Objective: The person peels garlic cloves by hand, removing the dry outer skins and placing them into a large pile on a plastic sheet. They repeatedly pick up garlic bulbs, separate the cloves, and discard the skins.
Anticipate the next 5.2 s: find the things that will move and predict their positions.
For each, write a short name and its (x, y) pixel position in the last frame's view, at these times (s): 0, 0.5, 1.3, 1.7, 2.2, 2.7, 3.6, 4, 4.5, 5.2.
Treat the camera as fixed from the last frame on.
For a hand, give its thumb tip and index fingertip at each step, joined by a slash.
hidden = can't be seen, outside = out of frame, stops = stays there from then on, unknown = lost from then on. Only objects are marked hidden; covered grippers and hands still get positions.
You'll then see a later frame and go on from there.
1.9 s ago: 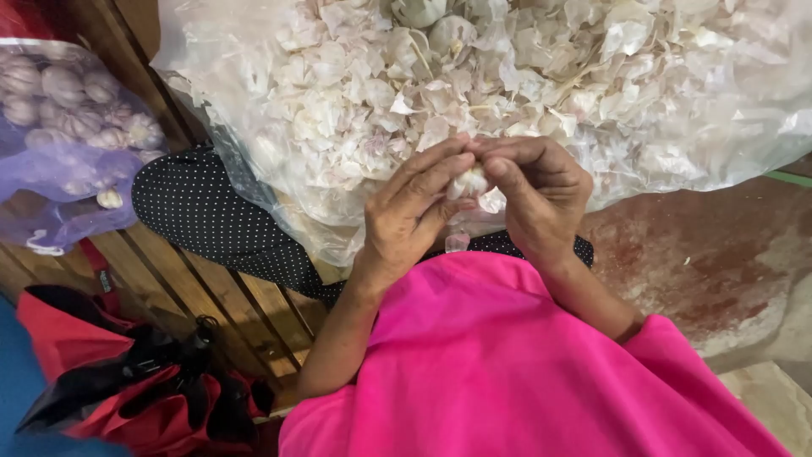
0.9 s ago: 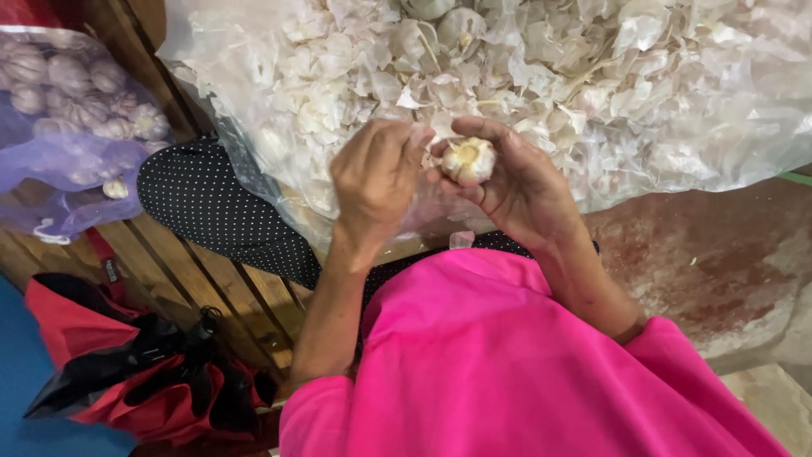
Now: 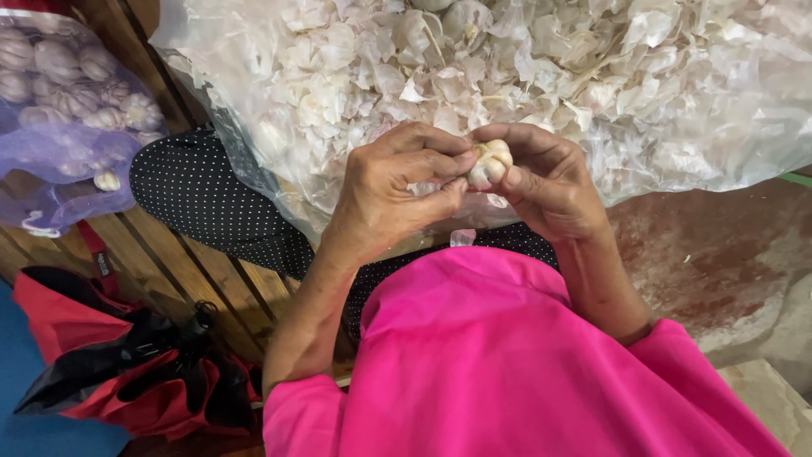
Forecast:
small garlic bulb: (488, 164) (483, 166) (477, 143) (475, 139) (471, 149) (481, 165) (426, 134) (430, 146) (431, 165) (226, 222)
left hand: (465, 179)/(472, 171) (470, 177)/(470, 163) (463, 168)/(441, 145) (465, 165)/(479, 157) (437, 163)/(436, 154) (456, 154)/(452, 154) (386, 121)/(419, 90) (462, 161)/(427, 79) (448, 180)/(428, 119) (162, 208)/(228, 189)
right hand: (498, 172)/(485, 131) (499, 167)/(467, 141) (503, 136)/(474, 124) (492, 144)/(479, 134) (494, 146)/(485, 135) (487, 181)/(491, 136) (464, 119)/(437, 82) (464, 117)/(448, 123) (439, 174)/(424, 138) (435, 152)/(446, 168)

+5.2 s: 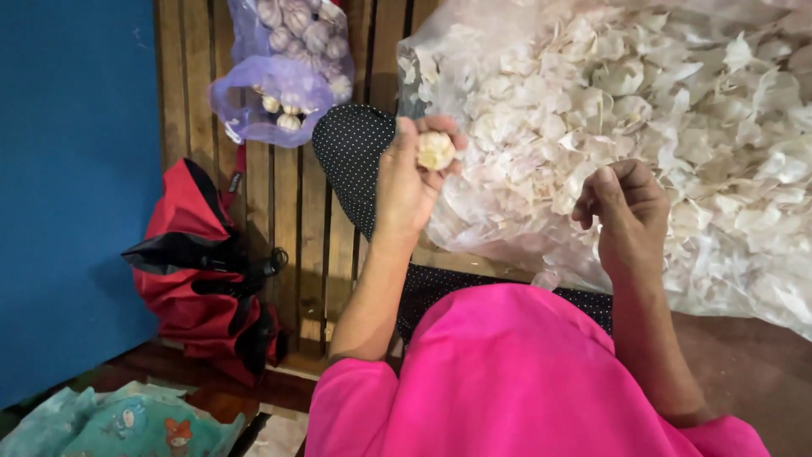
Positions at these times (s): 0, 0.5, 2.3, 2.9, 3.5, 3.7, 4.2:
left hand: (407, 120)/(450, 129) (599, 238)/(582, 135) (266, 65)/(247, 46) (416, 118)/(403, 96) (600, 218)/(649, 148) (644, 186)/(670, 132) (609, 105)/(651, 83)
right hand: (599, 170)/(599, 188) (584, 122)/(553, 98) outside/(792, 77) (686, 42)/(688, 30) (639, 175)/(676, 104) (701, 138)/(744, 91) (749, 104)/(785, 45)

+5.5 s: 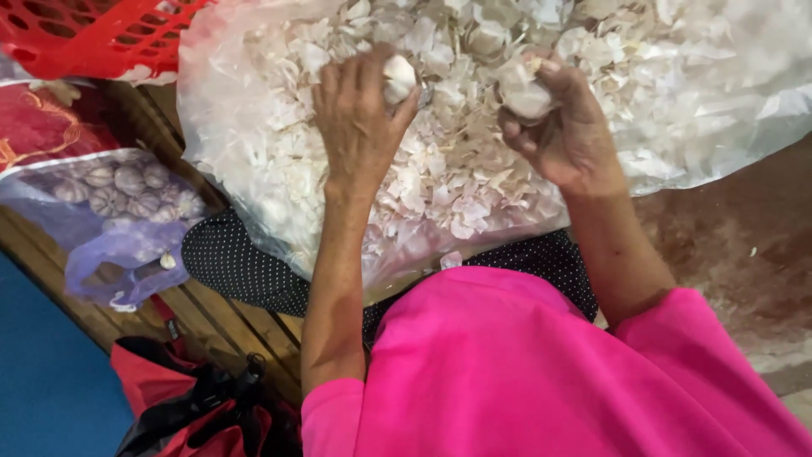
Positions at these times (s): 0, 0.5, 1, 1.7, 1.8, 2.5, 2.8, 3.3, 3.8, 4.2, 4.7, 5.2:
white garlic bulb: (525, 89) (492, 125) (477, 165) (463, 180) (465, 180) (439, 161) (440, 166) (437, 180) (451, 180) (462, 193) (460, 170) (450, 175)
left hand: (415, 91)/(385, 52) (489, 147)/(467, 135) (484, 186)/(463, 207) (391, 181)/(393, 212) (386, 186)/(389, 213) (429, 178)/(430, 140) (422, 180)/(425, 159) (410, 192)/(418, 178) (433, 194)/(434, 176) (406, 168)/(408, 163) (456, 190)/(444, 149) (428, 162)/(436, 154)
right hand: (536, 73)/(522, 73) (519, 101)/(483, 102) (484, 121)/(455, 154) (468, 122)/(430, 182) (464, 126)/(428, 179) (452, 159)/(431, 162) (444, 184)/(422, 171) (446, 194)/(417, 182) (452, 204)/(433, 170) (475, 210)/(452, 175) (476, 186)/(471, 147) (469, 165)/(451, 152)

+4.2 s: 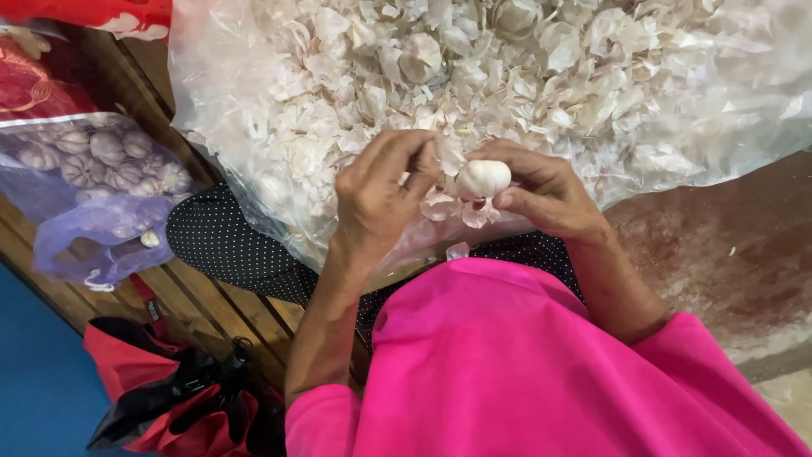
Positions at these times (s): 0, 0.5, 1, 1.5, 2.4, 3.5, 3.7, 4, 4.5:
white garlic bulb: (483, 179) (485, 154) (474, 158) (462, 160) (462, 166) (449, 175) (462, 160) (458, 157) (466, 166)
left hand: (427, 148)/(429, 143) (485, 174)/(474, 129) (454, 142)/(460, 134) (410, 139)/(418, 160) (436, 144)/(451, 145) (414, 144)/(425, 155) (435, 169)/(431, 143) (450, 176)/(440, 141) (442, 179)/(443, 167)
right hand: (498, 197)/(473, 158) (498, 172)/(493, 129) (495, 148)/(475, 134) (492, 139)/(453, 132) (475, 170)/(466, 145) (471, 160)/(446, 146) (482, 150)/(465, 136) (478, 168)/(467, 138) (465, 194)/(479, 144)

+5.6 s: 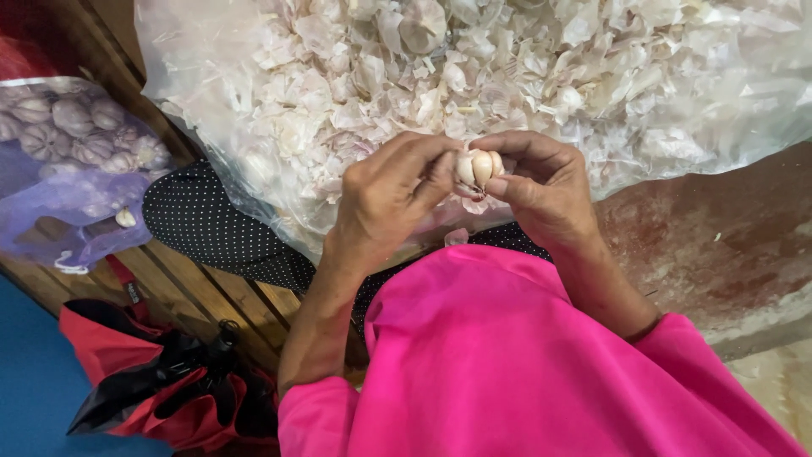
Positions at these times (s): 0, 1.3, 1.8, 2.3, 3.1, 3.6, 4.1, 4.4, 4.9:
white garlic bulb: (478, 169) (494, 154) (478, 151) (478, 149) (479, 145) (479, 153) (516, 100) (526, 104) (477, 119)
left hand: (456, 158)/(463, 146) (462, 176)/(447, 131) (503, 176)/(479, 104) (443, 144)/(485, 144) (458, 174)/(468, 145) (464, 144)/(448, 146) (486, 129)/(473, 108) (493, 127)/(485, 84) (489, 150)/(463, 76)
right hand: (483, 184)/(483, 143) (512, 162)/(487, 123) (535, 114)/(458, 126) (476, 148)/(450, 164) (466, 142)/(453, 131) (470, 149)/(473, 131) (552, 58)/(506, 66) (511, 113)/(499, 96) (528, 78)/(450, 84)

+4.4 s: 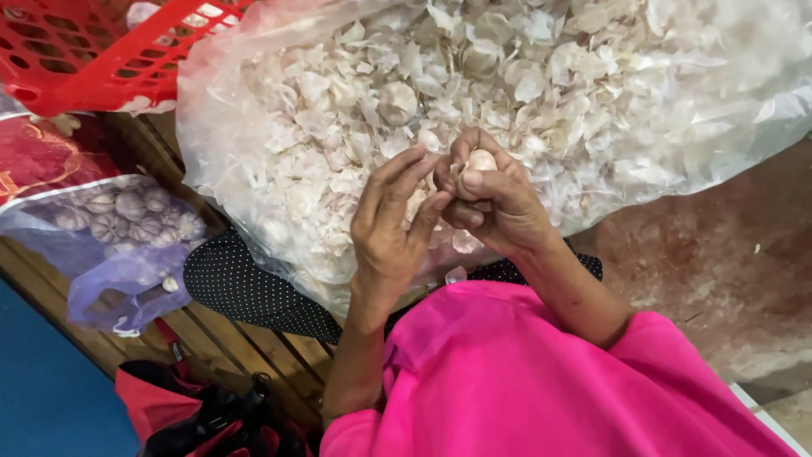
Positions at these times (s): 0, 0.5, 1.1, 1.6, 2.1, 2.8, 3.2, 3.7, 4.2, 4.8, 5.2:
white garlic bulb: (478, 166) (437, 184) (420, 210) (435, 195) (438, 174) (428, 181) (435, 193) (437, 174) (448, 186) (440, 196) (434, 194)
left hand: (448, 191)/(435, 159) (447, 209)/(415, 156) (407, 226)/(422, 203) (412, 194)/(433, 222) (454, 198)/(418, 157) (421, 199)/(413, 174) (408, 175)/(419, 180) (430, 195)/(406, 168) (428, 181)/(430, 174) (413, 184)/(424, 176) (385, 184)/(392, 211)
right hand: (464, 176)/(457, 161) (475, 147)/(418, 155) (448, 193)/(406, 170) (484, 180)/(425, 173) (465, 150)/(428, 159) (450, 176)/(431, 184) (450, 195)/(435, 167) (460, 178)/(448, 159) (454, 199)/(457, 159) (440, 217)/(452, 182) (453, 201)/(435, 156)

